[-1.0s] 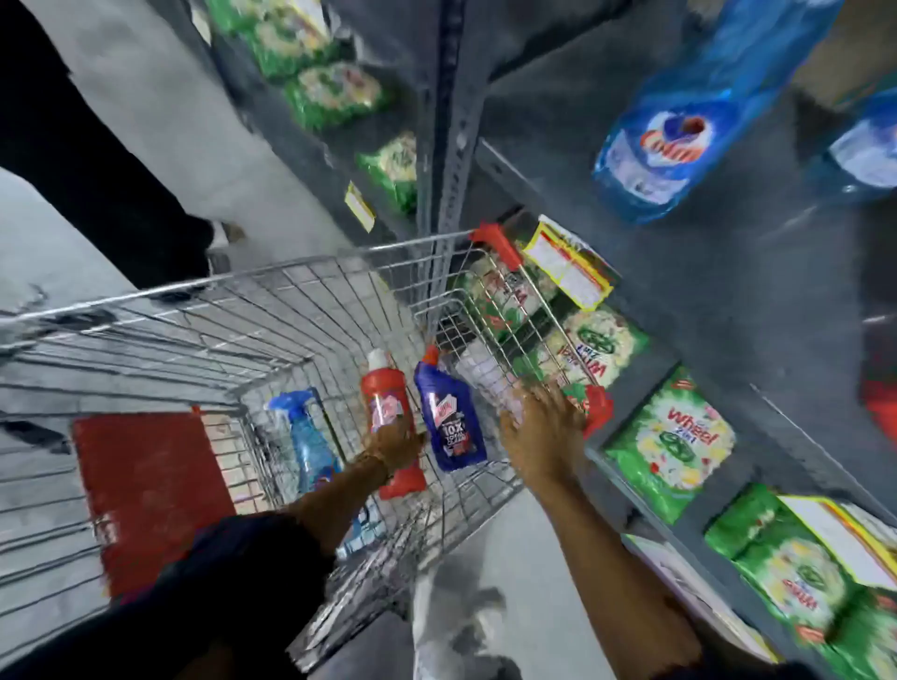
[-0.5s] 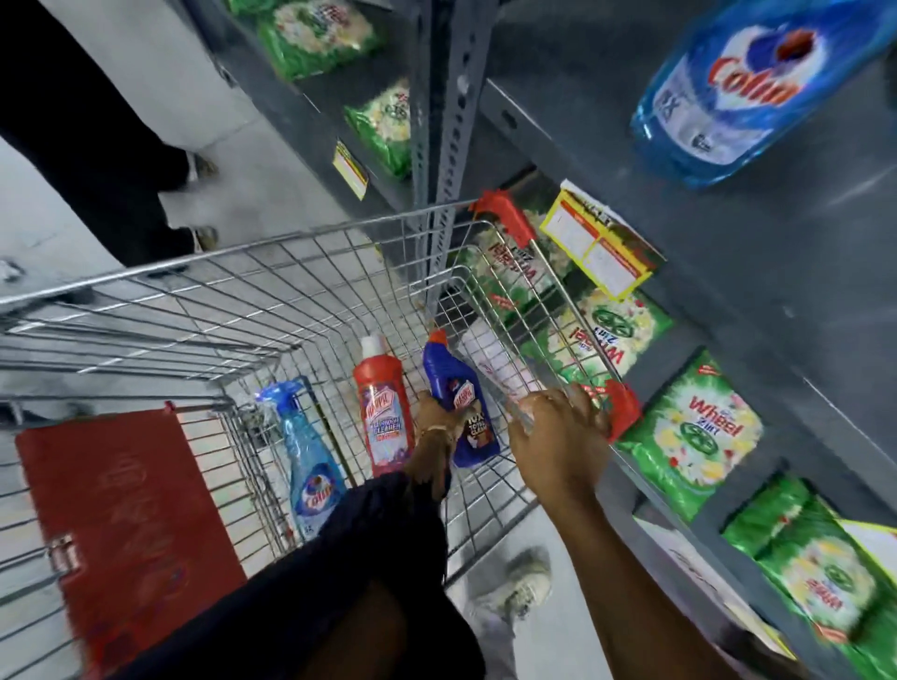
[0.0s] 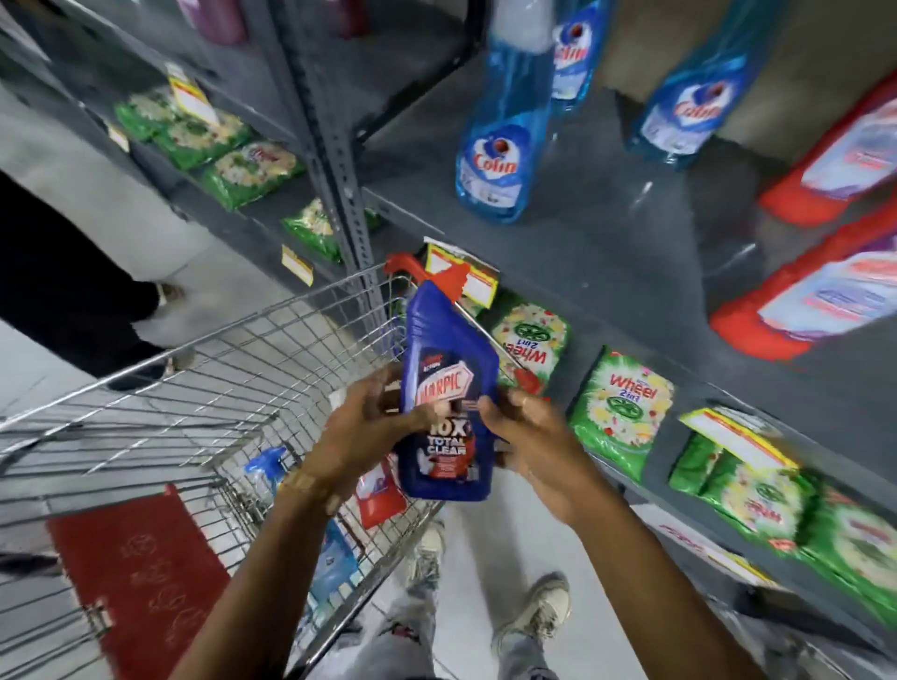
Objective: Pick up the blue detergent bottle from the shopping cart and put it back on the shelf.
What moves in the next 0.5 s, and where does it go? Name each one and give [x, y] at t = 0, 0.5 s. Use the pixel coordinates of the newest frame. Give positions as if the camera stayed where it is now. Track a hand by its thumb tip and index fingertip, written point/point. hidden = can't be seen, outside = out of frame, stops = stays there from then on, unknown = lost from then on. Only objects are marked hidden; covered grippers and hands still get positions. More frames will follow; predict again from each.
dark blue Harpic detergent bottle: [447, 393] [835, 581]
left hand: [449, 407]/[437, 373] [717, 515]/[747, 511]
right hand: [474, 402]/[464, 397] [831, 584]/[774, 539]

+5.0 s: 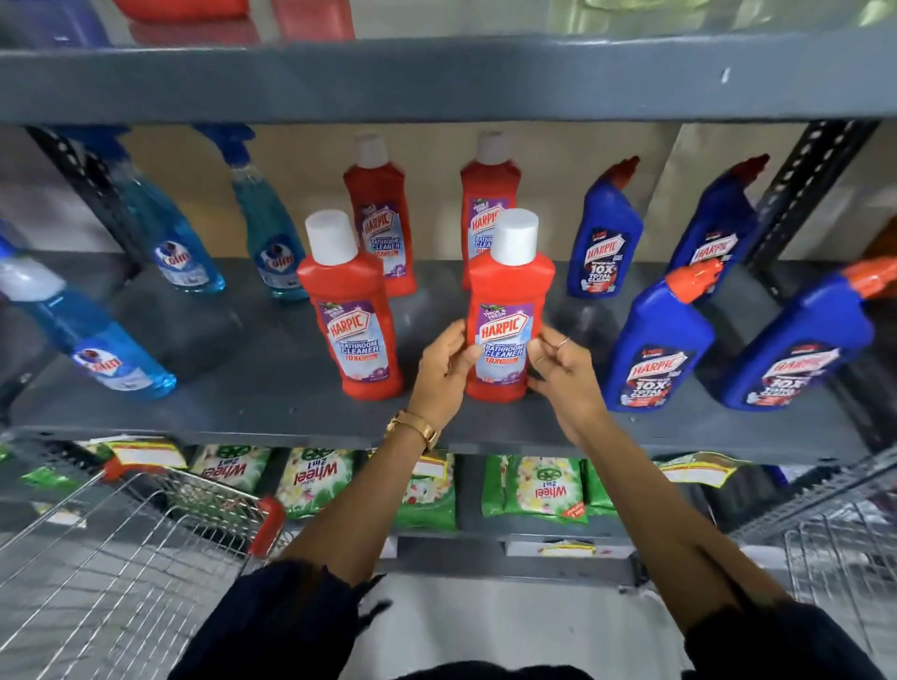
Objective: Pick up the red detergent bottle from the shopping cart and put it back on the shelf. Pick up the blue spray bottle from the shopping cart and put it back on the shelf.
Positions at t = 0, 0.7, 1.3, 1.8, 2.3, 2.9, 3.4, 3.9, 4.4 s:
dark blue Harpic detergent bottle: [659, 344] [659, 344] [659, 344] [659, 344] [659, 344] [659, 344] [659, 344] [659, 344] [641, 338]
blue Colin spray bottle: outside outside outside outside [85, 479] [227, 312] [232, 308] [226, 313] [226, 313]
left hand: [484, 345]/[487, 322] [123, 607]/[131, 593] outside outside [83, 551]/[73, 501] [211, 361]/[207, 332] [220, 350]/[214, 322] [435, 467]/[411, 408] [516, 405]/[478, 348]
right hand: [527, 344]/[513, 324] [181, 596]/[186, 587] outside/[129, 675] outside/[113, 662] [124, 528]/[109, 516] [253, 358]/[265, 331] [264, 353]/[279, 329] [520, 407]/[548, 401] [581, 379]/[666, 356]

